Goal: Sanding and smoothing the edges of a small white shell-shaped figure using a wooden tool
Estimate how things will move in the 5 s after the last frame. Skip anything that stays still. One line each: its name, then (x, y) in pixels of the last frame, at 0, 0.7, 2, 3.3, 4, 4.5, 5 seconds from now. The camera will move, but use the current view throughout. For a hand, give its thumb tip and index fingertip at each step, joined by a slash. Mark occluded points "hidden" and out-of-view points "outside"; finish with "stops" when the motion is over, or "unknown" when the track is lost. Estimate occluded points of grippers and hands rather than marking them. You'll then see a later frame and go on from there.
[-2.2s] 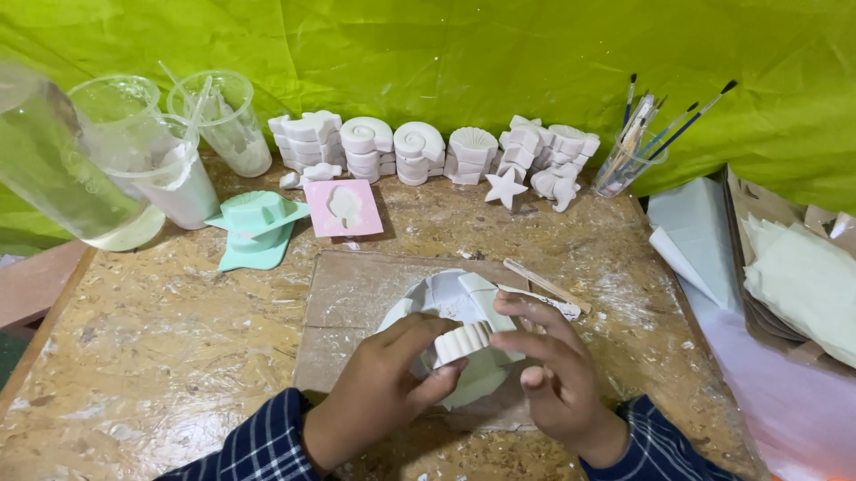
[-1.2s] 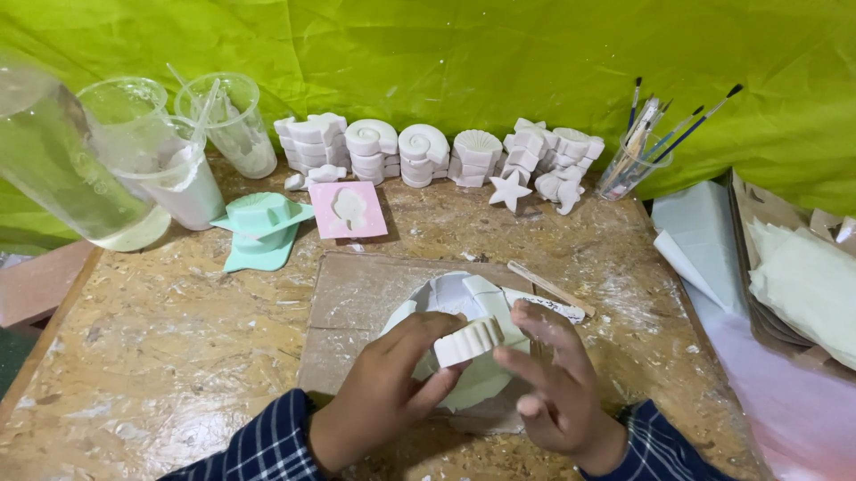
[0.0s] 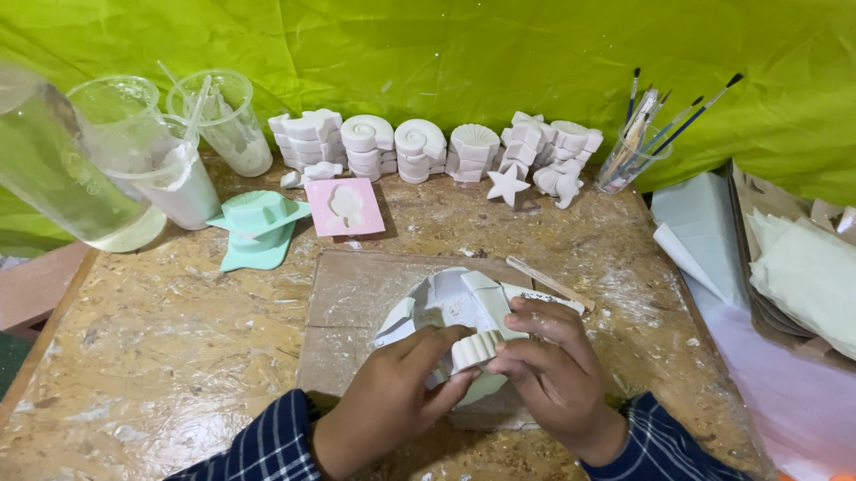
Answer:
white scallop shell figure: (476, 351) (470, 347) (450, 330) (456, 346) (445, 324) (452, 349) (453, 337)
left hand: (470, 376)/(465, 331) (467, 379)/(460, 307) (455, 353)/(450, 307) (468, 369)/(456, 324) (454, 334)/(458, 302) (459, 370)/(450, 325) (454, 363)/(442, 322)
right hand: (499, 365)/(496, 350) (474, 407)/(469, 379) (473, 395)/(460, 372) (481, 382)/(475, 326) (489, 404)/(454, 317) (492, 455)/(452, 353) (511, 426)/(480, 357)

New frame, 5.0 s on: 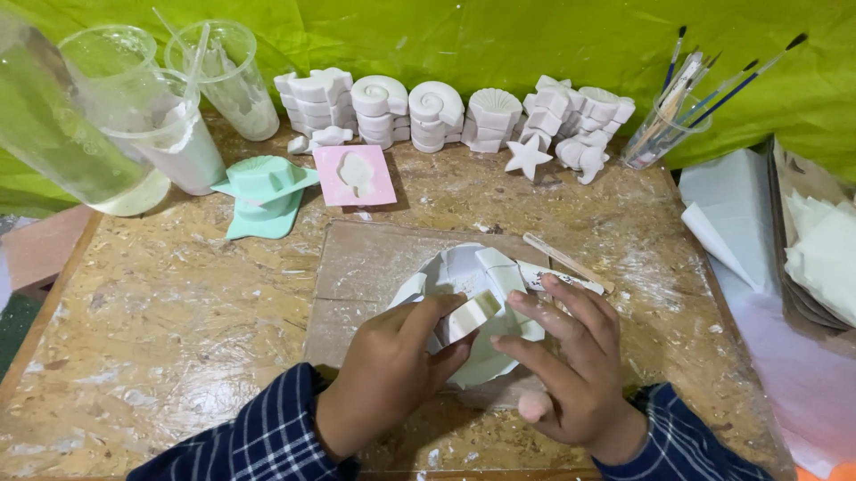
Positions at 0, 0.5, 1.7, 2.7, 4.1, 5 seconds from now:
white scallop shell figure: (468, 318) (468, 324) (476, 331) (467, 321) (474, 317) (455, 304)
left hand: (467, 344)/(457, 302) (469, 344)/(462, 305) (479, 350)/(463, 314) (473, 340)/(464, 305) (427, 299)/(471, 273) (451, 313)/(448, 262)
right hand: (530, 416)/(496, 340) (510, 417)/(486, 328) (509, 390)/(471, 333) (509, 394)/(497, 315) (481, 372)/(479, 279) (519, 345)/(523, 253)

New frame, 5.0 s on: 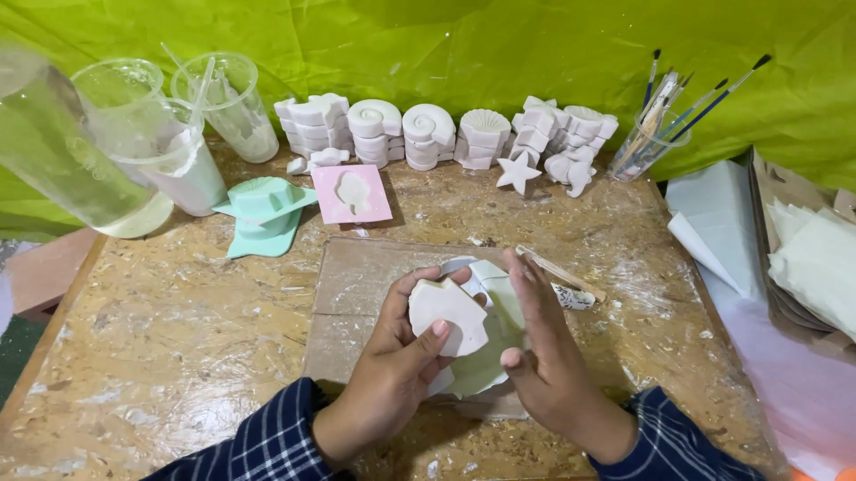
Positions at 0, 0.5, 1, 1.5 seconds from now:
white scallop shell figure: (448, 317) (452, 316) (480, 316) (490, 328)
left hand: (444, 325)/(440, 276) (451, 332)/(442, 274) (457, 347)/(455, 268) (471, 347)/(479, 326)
right hand: (509, 354)/(511, 265) (485, 370)/(456, 310) (487, 359)/(488, 298) (535, 346)/(510, 291)

